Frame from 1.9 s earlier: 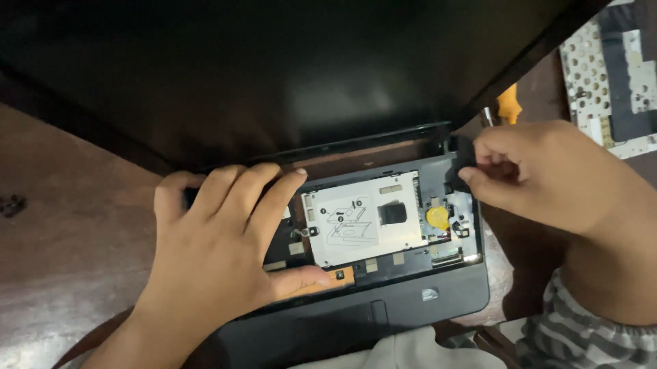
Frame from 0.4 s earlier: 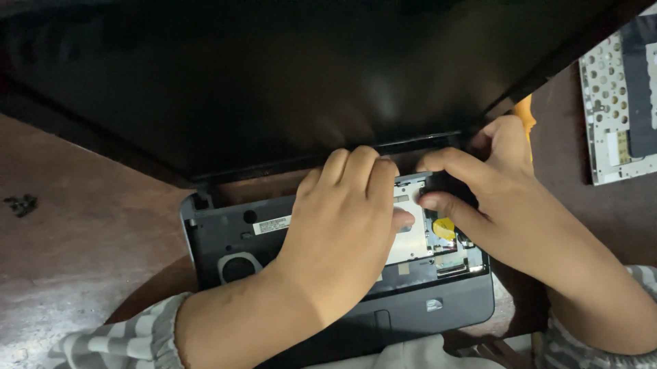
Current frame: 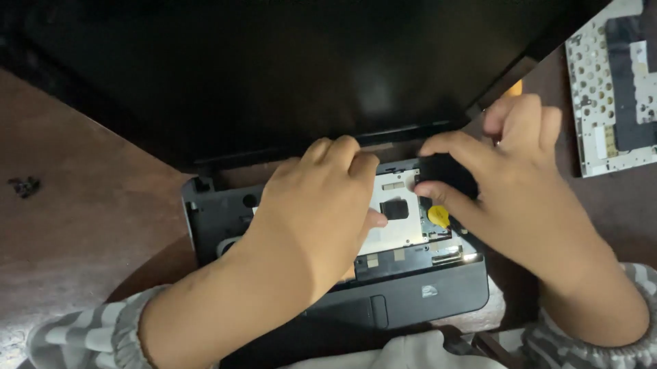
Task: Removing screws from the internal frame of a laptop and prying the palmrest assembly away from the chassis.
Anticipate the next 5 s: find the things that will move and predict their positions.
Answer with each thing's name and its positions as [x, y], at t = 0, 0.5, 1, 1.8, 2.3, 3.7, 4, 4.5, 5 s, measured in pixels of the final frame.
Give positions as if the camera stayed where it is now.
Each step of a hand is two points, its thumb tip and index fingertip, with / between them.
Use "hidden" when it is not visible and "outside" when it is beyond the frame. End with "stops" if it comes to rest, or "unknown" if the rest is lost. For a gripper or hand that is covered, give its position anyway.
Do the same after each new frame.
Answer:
dark gray palmrest assembly: [354, 295] [353, 289] [278, 303] stops
blue-handled flat screwdriver: [501, 120] [501, 120] [501, 120] [495, 121] [642, 134] [614, 88] [602, 74] [598, 82] [600, 85]
left hand: [383, 221]/[364, 173] [384, 217]/[371, 179] [421, 339]/[449, 253] [413, 320]/[435, 260] [422, 329]/[434, 260] [421, 325]/[425, 263] stops
right hand: [418, 189]/[427, 153] [401, 201]/[416, 161] [518, 93]/[540, 91] [508, 146]/[517, 158] [609, 139]/[627, 140] [588, 87]/outside [579, 74]/outside [595, 74]/outside [598, 74]/outside

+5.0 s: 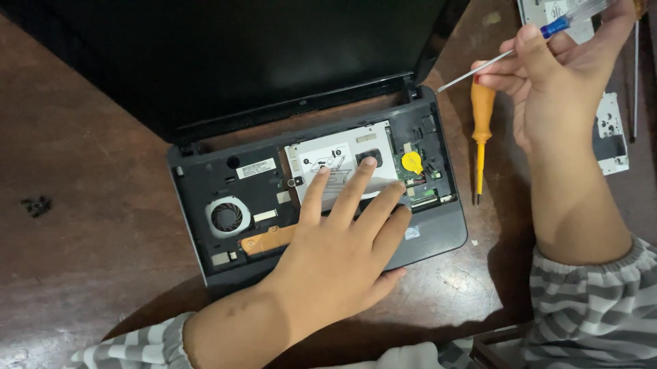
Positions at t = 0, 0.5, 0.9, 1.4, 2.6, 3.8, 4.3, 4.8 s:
blue-handled flat screwdriver: [534, 38] [528, 45] [528, 44] [524, 73] [528, 94] [526, 95] [528, 86] [530, 93]
right hand: [526, 25]/outside [521, 33]/[569, 11] [530, 23]/outside [505, 70]/[533, 59] [525, 81]/[528, 85] [524, 84]/[531, 87] [525, 77]/[535, 78] [529, 76]/[535, 82]

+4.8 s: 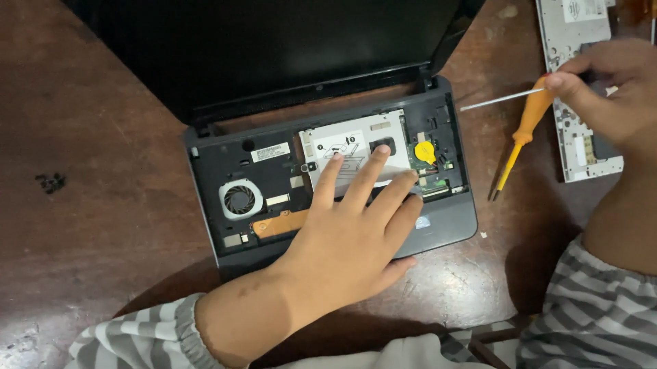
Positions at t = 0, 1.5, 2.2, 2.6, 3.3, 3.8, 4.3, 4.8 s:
dark gray palmrest assembly: [273, 248] [273, 248] [273, 248] [273, 248] [417, 220] [416, 224] [410, 227] [410, 227]
blue-handled flat screwdriver: [544, 89] [540, 68] [539, 74] [535, 70] [564, 182] [496, 281] [488, 290] [470, 302]
left hand: [415, 260]/[413, 199] [415, 258]/[413, 198] [415, 258]/[413, 197] [415, 258]/[413, 198] [402, 252]/[407, 201] [407, 251]/[403, 203] [391, 258]/[389, 206] [375, 255]/[370, 218]
right hand: [544, 71]/[549, 77] [548, 56]/[554, 61] [516, 69]/[524, 75] [522, 67]/[529, 69] [565, 183]/[570, 182] [498, 282]/[512, 283] [493, 290]/[496, 294] [480, 305]/[471, 300]

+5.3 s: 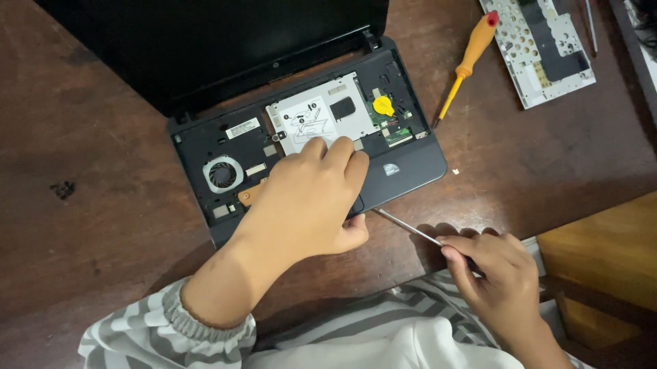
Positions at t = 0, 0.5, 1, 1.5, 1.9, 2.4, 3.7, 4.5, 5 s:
dark gray palmrest assembly: [378, 182] [378, 182] [378, 182] [378, 182] [378, 182] [378, 182] [378, 182] [343, 196] [325, 190]
blue-handled flat screwdriver: [447, 248] [443, 250] [469, 237] [494, 149] [468, 44] [475, 31] [478, 22] [470, 0] outside
left hand: [356, 214]/[345, 176] [356, 217]/[343, 177] [358, 216]/[346, 171] [357, 217]/[350, 169] [360, 220]/[353, 168] [357, 212]/[356, 166] [377, 215]/[354, 153] [323, 134]/[297, 83] [283, 110]/[270, 98]
right hand: [450, 247]/[443, 243] [444, 250]/[439, 247] [473, 240]/[467, 238] [493, 147]/[493, 152] [464, 39]/[461, 50] [468, 29]/[475, 24] [460, 18]/[479, 20] outside/[478, 0] outside/[465, 0]

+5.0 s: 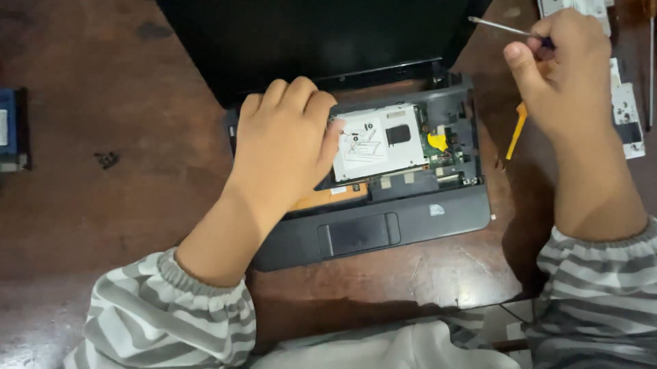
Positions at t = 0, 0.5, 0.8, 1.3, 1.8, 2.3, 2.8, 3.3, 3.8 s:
open black laptop: [344, 87] [344, 87] [344, 87] [344, 87] [344, 87] [346, 88] [325, 101] [331, 106] [332, 117]
dark gray palmrest assembly: [361, 210] [372, 198] [396, 192] [442, 134] [591, 123] [350, 197] [329, 204] [339, 212] [339, 212]
blue-handled flat screwdriver: [534, 38] [542, 25] [524, 45] [513, 48] [496, 53] stops
left hand: [337, 124]/[327, 109] [299, 93]/[293, 95] [260, 65]/[262, 84] [243, 53]/[251, 62] [233, 67]/[84, 3] [206, 73]/[226, 61] [189, 77]/[199, 54] [216, 115]/[193, 53] [285, 169]/[217, 90]
right hand: [511, 46]/[532, 50] [551, 29]/[541, 34] [518, 49]/[528, 36] [576, 71]/[603, 13] [525, 166]/[585, 63] [417, 230]/[370, 206] [371, 261]/[343, 214] [420, 177]/[427, 150] [507, 117]/[528, 69]

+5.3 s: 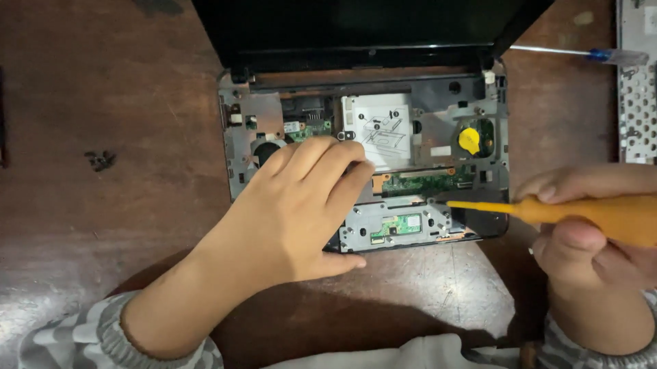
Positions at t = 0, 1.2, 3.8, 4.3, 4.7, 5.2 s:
orange screwdriver with red cap: [565, 213] [555, 217] hidden hidden hidden [613, 236]
left hand: [363, 262]/[360, 173] [365, 261]/[362, 172] outside outside outside [378, 256]/[384, 186]
right hand: [575, 235]/[555, 198] [558, 241]/[550, 200] unknown

